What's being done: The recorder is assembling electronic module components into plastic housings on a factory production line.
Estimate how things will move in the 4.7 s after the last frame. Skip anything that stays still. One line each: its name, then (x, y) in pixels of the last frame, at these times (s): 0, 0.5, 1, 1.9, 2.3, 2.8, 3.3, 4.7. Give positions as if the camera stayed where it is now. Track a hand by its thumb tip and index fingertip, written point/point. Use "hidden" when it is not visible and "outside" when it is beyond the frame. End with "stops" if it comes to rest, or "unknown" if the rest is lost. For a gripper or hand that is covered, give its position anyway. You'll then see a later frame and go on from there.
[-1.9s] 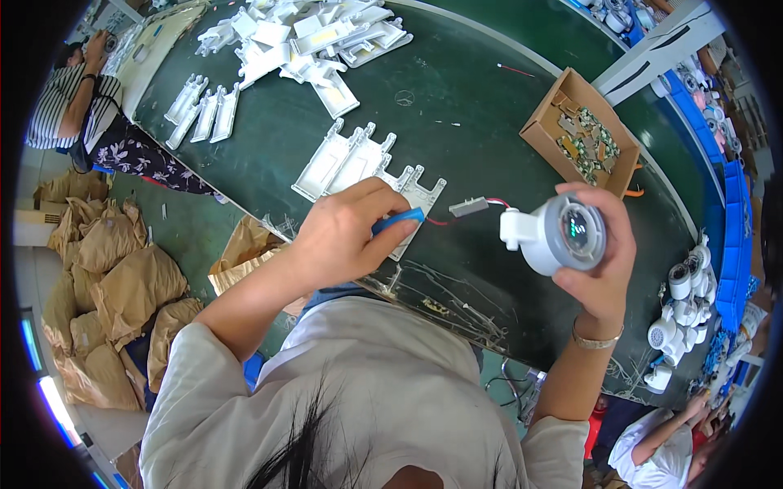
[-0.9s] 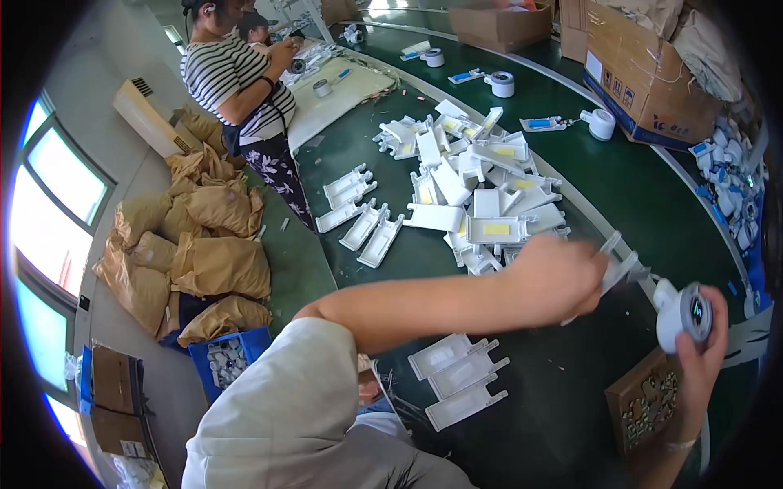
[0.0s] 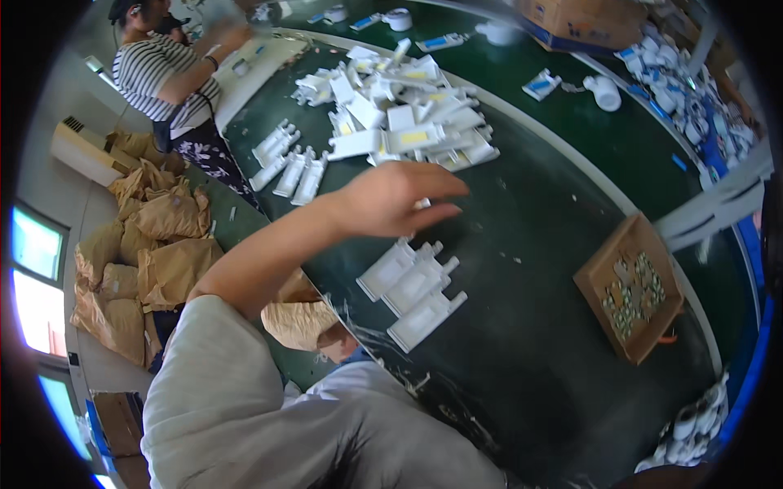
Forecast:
white round module with wired battery: hidden hidden hidden (681, 175) (716, 272) (648, 393) (578, 412) (599, 312)
white pronged plastic housing: (425, 320) (425, 320) (425, 320) (425, 320) (425, 320) (425, 320) (425, 320) (496, 309)
left hand: (449, 214)/(461, 196) (394, 347)/(405, 286) (451, 329)/(461, 273) (402, 319)/(409, 262) (400, 290)/(409, 240) (605, 390)/(610, 389) (500, 398)/(515, 377) (491, 311)/(476, 305)

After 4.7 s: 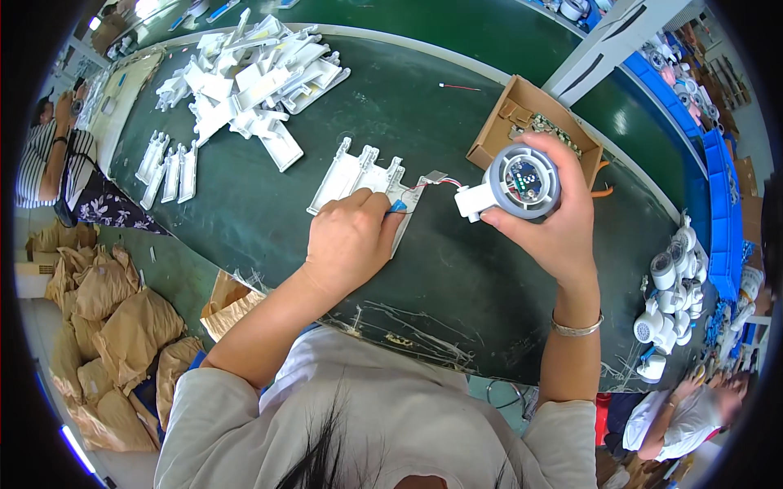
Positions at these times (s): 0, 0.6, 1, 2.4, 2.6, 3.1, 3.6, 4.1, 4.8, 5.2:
white round module with wired battery: (520, 183) (499, 66) (429, 14) outside stops
white round module with wired battery: hidden hidden (665, 266) (542, 316) (537, 308) (518, 361) (520, 411) (513, 174) (476, 30) (450, 14)
white pronged plastic housing: (401, 214) (388, 97) (378, 9) outside stops
white pronged plastic housing: (372, 181) (372, 181) (372, 181) (372, 181) (372, 181) (372, 181) (372, 181) (373, 195) (416, 32) (383, 7)
left hand: (399, 219)/(382, 219) (376, 123)/(359, 120) (367, 6)/(359, 2) (460, 290)/(473, 260) (454, 278)/(460, 251) (434, 311)/(444, 269) (385, 333)/(397, 313) (368, 185)/(365, 169) (416, 23)/(405, 22) (398, 32)/(411, 14)
right hand: (488, 214)/(524, 139) (476, 83)/(501, 29) (438, 22)/outside (596, 370)/(582, 274) (591, 353)/(572, 256) (525, 432)/(549, 323) (509, 466)/(518, 386) (530, 197)/(507, 116) (480, 12)/(495, 10) (561, 153)/(568, 115)

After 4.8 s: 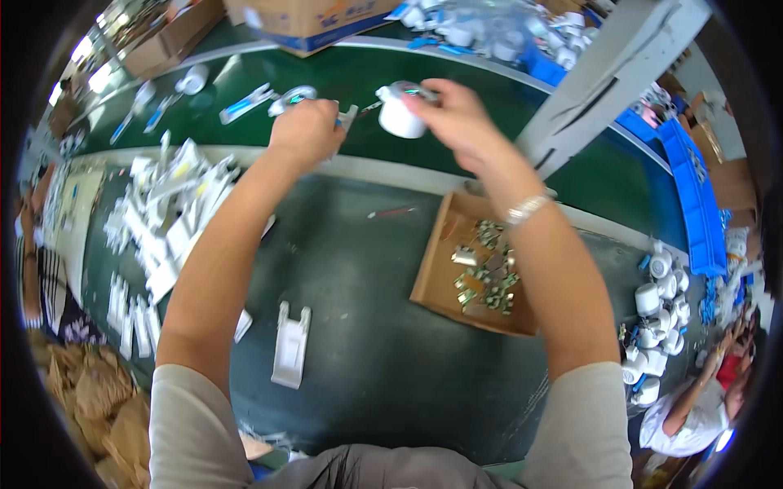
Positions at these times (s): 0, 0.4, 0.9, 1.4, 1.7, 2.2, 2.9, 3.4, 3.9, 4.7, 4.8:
white round module with wired battery: (405, 109) (306, 76) stops
white round module with wired battery: (659, 264) (659, 264) (651, 254) (627, 333) (472, 418) (509, 434) (493, 414) (383, 310) (386, 339) (406, 413) (420, 404)
white pronged plastic housing: (343, 122) (306, 93) stops
white pronged plastic housing: (290, 348) (290, 348) (290, 348) (290, 348) (290, 348) (290, 348) (290, 348) (300, 332) (298, 314) (309, 369) (326, 383)
left hand: (336, 126)/(324, 126) (319, 143)/(328, 117) (201, 280)/(199, 247) (477, 412)/(484, 294) (461, 447)/(471, 395) (415, 432)/(425, 417) (361, 421)/(362, 400) (297, 336)/(292, 326) (320, 337)/(314, 318) (307, 377)/(299, 367) (313, 363)/(309, 350)
right hand: (402, 100)/(421, 86) (512, 277)/(516, 239) (646, 254)/(658, 242) (605, 344)/(651, 308) (457, 455)/(485, 425) (501, 486)/(534, 405) (501, 456)/(520, 341) (370, 362)/(370, 282) (388, 383)/(377, 303) (415, 448)/(393, 374) (431, 433)/(409, 351)

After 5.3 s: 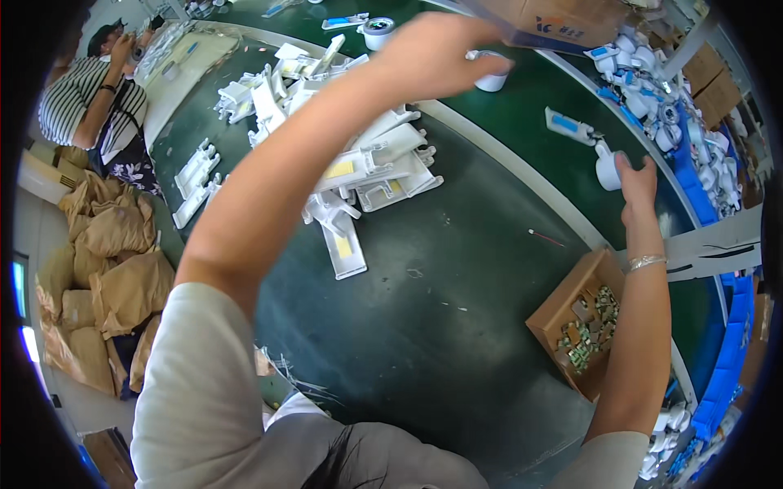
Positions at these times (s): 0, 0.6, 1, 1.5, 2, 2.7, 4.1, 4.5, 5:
white round module with wired battery: (611, 169) (563, 144) stops
white pronged plastic housing: (192, 165) (192, 165) (192, 165) (202, 167) (192, 203) (317, 314) (410, 357) stops
white pronged plastic housing: (202, 172) (202, 172) (202, 172) (220, 171) (213, 206) (349, 319) (447, 362) stops
white pronged plastic housing: (191, 207) (191, 207) (191, 207) (210, 211) (202, 248) (349, 380) (460, 390) stops
white pronged plastic housing: (208, 209) (208, 209) (208, 209) (214, 212) (225, 241) (383, 383) hidden (476, 411) (476, 411)
white pronged plastic housing: (227, 215) (227, 215) (227, 215) (236, 204) (250, 248) (412, 394) (494, 428) stops
left hand: (504, 65)/(497, 39) (327, 199)/(327, 168) (223, 191)/(210, 168) (206, 183)/(208, 170) (202, 222)/(201, 202) (342, 344)/(324, 310) (477, 484)/(547, 454) outside (451, 483)/(469, 482)
right hand: (618, 152)/(639, 158) (360, 287)/(361, 269) (374, 341)/(372, 316) (229, 265)/(215, 228) (211, 304)/(214, 263) (355, 428)/(350, 397) (538, 481)/(589, 473) outside/(561, 466) outside/(560, 487)

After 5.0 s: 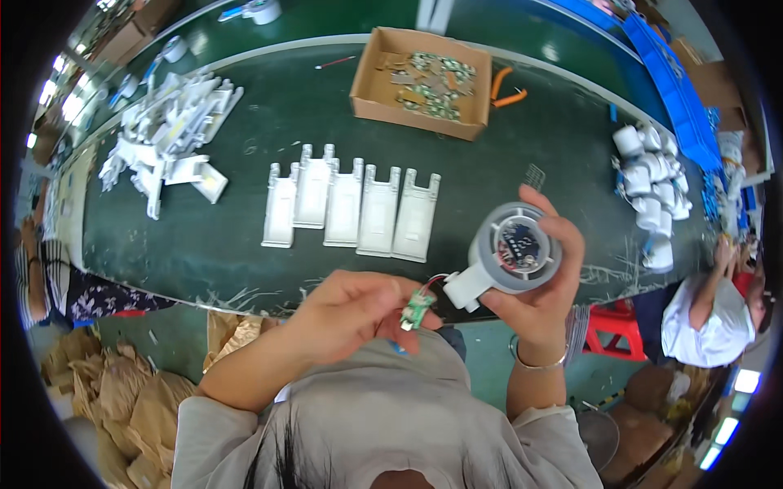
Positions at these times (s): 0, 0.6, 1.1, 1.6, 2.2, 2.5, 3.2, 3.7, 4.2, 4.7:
white round module with wired battery: (514, 248) (496, 279) (553, 318) (363, 91) (324, 16) (359, 5) (321, 1) stops
white round module with wired battery: (628, 141) (628, 141) (628, 141) (628, 141) (628, 141) (628, 141) (618, 137) (514, 198) (463, 161) (502, 155)
white pronged plastic housing: (280, 208) (280, 208) (280, 208) (280, 208) (240, 114) (294, 27) (267, 19) stops
left hand: (398, 296)/(429, 291) (391, 348)/(413, 328) (409, 351)/(428, 332) (278, 209)/(277, 197) (240, 114)/(232, 119) (295, 21)/(285, 19) (274, 114)/(285, 77) (411, 219)/(403, 156) (348, 223)/(351, 179) (371, 253)/(374, 198)
right hand: (479, 303)/(539, 217) (456, 328)/(523, 234) (603, 316)/(600, 277) (351, 138)/(364, 54) (320, 48)/outside (344, 12)/outside (609, 153)/(620, 125) (551, 235)/(559, 115) (516, 150)/(492, 93) (554, 178)/(512, 111)

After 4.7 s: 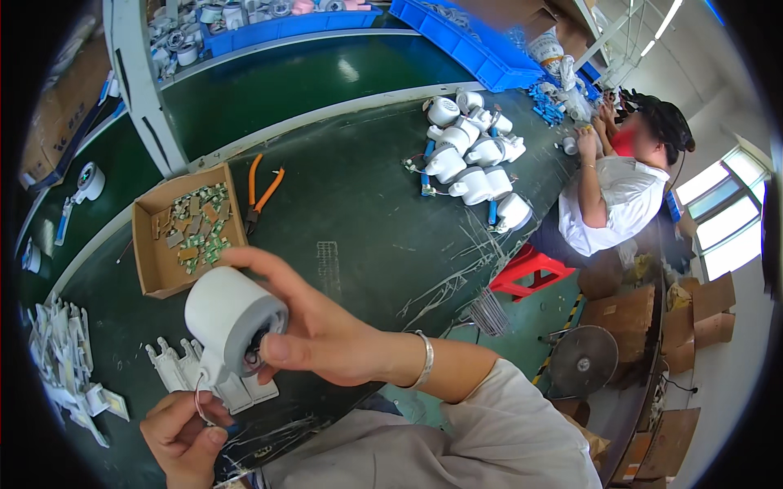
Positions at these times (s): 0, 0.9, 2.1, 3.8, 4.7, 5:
white round module with wired battery: (235, 318) (327, 477) (132, 256) (94, 164) stops
white round module with wired battery: (444, 163) (444, 163) (444, 163) (444, 163) (413, 194) (385, 247)
white pronged plastic housing: (169, 367) (169, 367) (127, 368) (70, 219) stops
left hand: (219, 433)/(195, 388) (304, 476)/(296, 457) (135, 366)/(129, 363) (116, 417)/(99, 366) (150, 401)/(141, 377) (183, 413)/(172, 387)
right hand: (263, 342)/(229, 256) (336, 480)/(334, 478) (123, 298)/(106, 225) outside (380, 196)/(391, 176) (379, 270)/(365, 232)

